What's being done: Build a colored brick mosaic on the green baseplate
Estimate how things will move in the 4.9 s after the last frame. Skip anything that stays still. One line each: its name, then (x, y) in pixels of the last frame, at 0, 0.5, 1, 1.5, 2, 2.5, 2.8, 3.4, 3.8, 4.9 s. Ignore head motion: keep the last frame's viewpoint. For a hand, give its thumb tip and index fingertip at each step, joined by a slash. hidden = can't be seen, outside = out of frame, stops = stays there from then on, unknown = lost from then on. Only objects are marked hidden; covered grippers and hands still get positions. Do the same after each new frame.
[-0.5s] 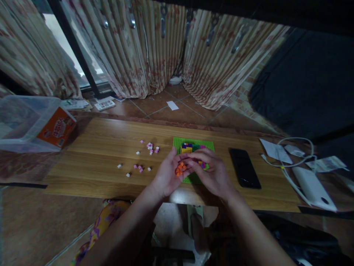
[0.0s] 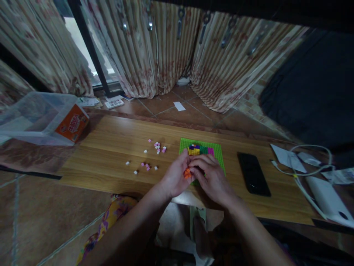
handful of small orange bricks: (188, 174) (175, 166) (176, 167) (176, 166) (176, 166) (180, 166) (184, 168) (179, 167) (176, 166) (174, 164)
left hand: (186, 150)/(200, 157) (178, 149)/(185, 152) (181, 153)/(187, 154) (181, 153)/(186, 154) (182, 154)/(187, 155) (180, 147)/(192, 152) (180, 145)/(195, 152) (176, 146)/(189, 151) (175, 146)/(185, 151) (174, 146)/(183, 150)
right hand: (191, 169)/(187, 171) (219, 155)/(218, 157) (211, 155)/(210, 159) (215, 155)/(216, 157) (210, 155)/(211, 159) (219, 150)/(216, 154) (193, 168)/(187, 163) (216, 156)/(214, 156) (215, 159)/(214, 159) (212, 157)/(213, 158)

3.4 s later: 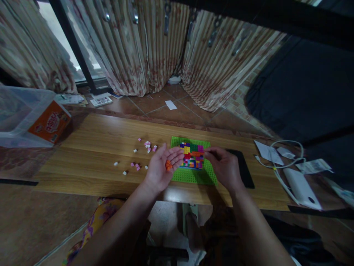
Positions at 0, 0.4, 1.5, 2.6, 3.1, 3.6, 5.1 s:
handful of small orange bricks: (169, 166) (167, 164) (164, 163) (177, 167) (173, 166) (168, 165) (174, 167)
left hand: (166, 145)/(179, 149) (165, 145)/(175, 149) (164, 145)/(173, 148) (168, 143)/(187, 147) (168, 145)/(183, 148) (169, 147)/(178, 151) (168, 144)/(184, 149)
right hand: (205, 153)/(203, 154) (204, 156)/(203, 157) (202, 154)/(203, 155) (187, 167)/(182, 166) (198, 158)/(196, 159) (205, 157)/(203, 156) (192, 160)/(186, 158)

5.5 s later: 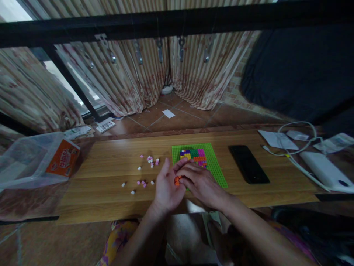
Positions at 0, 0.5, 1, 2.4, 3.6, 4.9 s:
handful of small orange bricks: (177, 181) (168, 181) stops
left hand: (169, 158)/(186, 160) (172, 165)/(175, 165) (174, 165)/(176, 166) (166, 159)/(177, 161) (166, 162)/(176, 164) (166, 161)/(175, 164)
right hand: (181, 180)/(176, 181) (195, 165)/(191, 165) (195, 163)/(191, 163) (200, 155)/(200, 158) (200, 163)/(197, 165) (196, 157)/(200, 159)

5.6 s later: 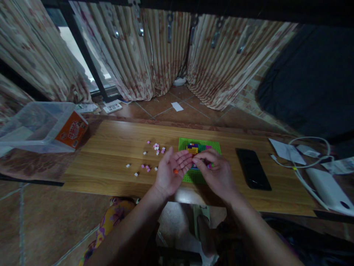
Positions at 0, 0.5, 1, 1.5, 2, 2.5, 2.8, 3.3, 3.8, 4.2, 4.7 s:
small pink brick: (163, 150) (163, 150) (163, 150) (163, 150) (163, 150) (163, 150) (161, 153) (158, 158) (154, 164) hidden hidden
left hand: (172, 148)/(187, 153) (177, 150)/(186, 156) (183, 158)/(184, 159) (187, 161)/(188, 161) (193, 171)/(193, 162) (196, 192)/(197, 190) (178, 192)/(179, 198) (125, 155)/(129, 158) (125, 167)/(132, 166) (139, 177)/(140, 168) (138, 172)/(142, 171)
right hand: (196, 160)/(193, 163) (188, 171)/(184, 172) (203, 158)/(201, 159) (201, 157)/(202, 159) (201, 157)/(203, 160) (202, 157)/(206, 155) (157, 154)/(165, 143) (151, 149)/(155, 149) (156, 159)/(154, 160) (155, 174)/(156, 172) (161, 163)/(160, 165)

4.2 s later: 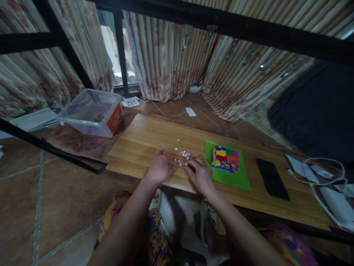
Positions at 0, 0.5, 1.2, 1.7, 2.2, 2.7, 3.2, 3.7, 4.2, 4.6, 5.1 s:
handful of small white bricks: (185, 154) (185, 154) (185, 154) (185, 154) (185, 154) (185, 154) (179, 150) (171, 145) (169, 147) (194, 149) (210, 158)
left hand: (173, 167)/(171, 159) (171, 163)/(173, 162) (173, 146)/(173, 147) (176, 150)/(178, 153) (176, 142)/(174, 148) (184, 152)/(185, 156) (181, 154)/(183, 155) (173, 142)/(174, 142) (168, 139)/(175, 141) (186, 142)/(193, 142) (208, 149)/(212, 148)
right hand: (186, 167)/(185, 166) (192, 158)/(190, 160) (202, 150)/(200, 152) (186, 154)/(186, 156) (186, 149)/(186, 153) (190, 150)/(188, 153) (184, 151)/(183, 153) (195, 144)/(193, 150) (186, 153)/(184, 156) (203, 141)/(200, 142) (228, 148)/(228, 150)

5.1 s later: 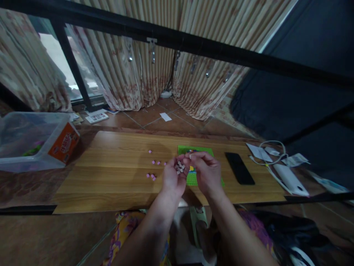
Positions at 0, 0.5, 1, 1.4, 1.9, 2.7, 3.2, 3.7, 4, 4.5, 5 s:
handful of small white bricks: (180, 168) (184, 169) (185, 168) (185, 168) (188, 167) (199, 174) (190, 169) (187, 168) (187, 168) (190, 169) (195, 170)
small white brick: (190, 156) (211, 161) (203, 162) (204, 161) hidden hidden hidden hidden hidden hidden hidden
small white brick: hidden hidden hidden hidden hidden hidden (213, 157) (206, 159) (205, 161) (203, 161) hidden
left hand: (178, 158)/(180, 157) (187, 160)/(188, 160) (188, 159)/(190, 160) (188, 159)/(191, 160) (188, 158)/(193, 158) (194, 157)/(205, 159) (194, 159)/(196, 157) (193, 159)/(193, 157) (191, 159)/(192, 157) (192, 158)/(196, 157) (191, 155)/(201, 158)
right hand: (191, 156)/(192, 158) (212, 163)/(208, 162) (205, 162)/(200, 159) (209, 159)/(207, 158) (204, 157)/(206, 153) (202, 167)/(198, 166) (216, 159)/(211, 158) (207, 160)/(204, 162) (207, 160)/(205, 162) (205, 158)/(209, 162) (208, 161)/(203, 162)

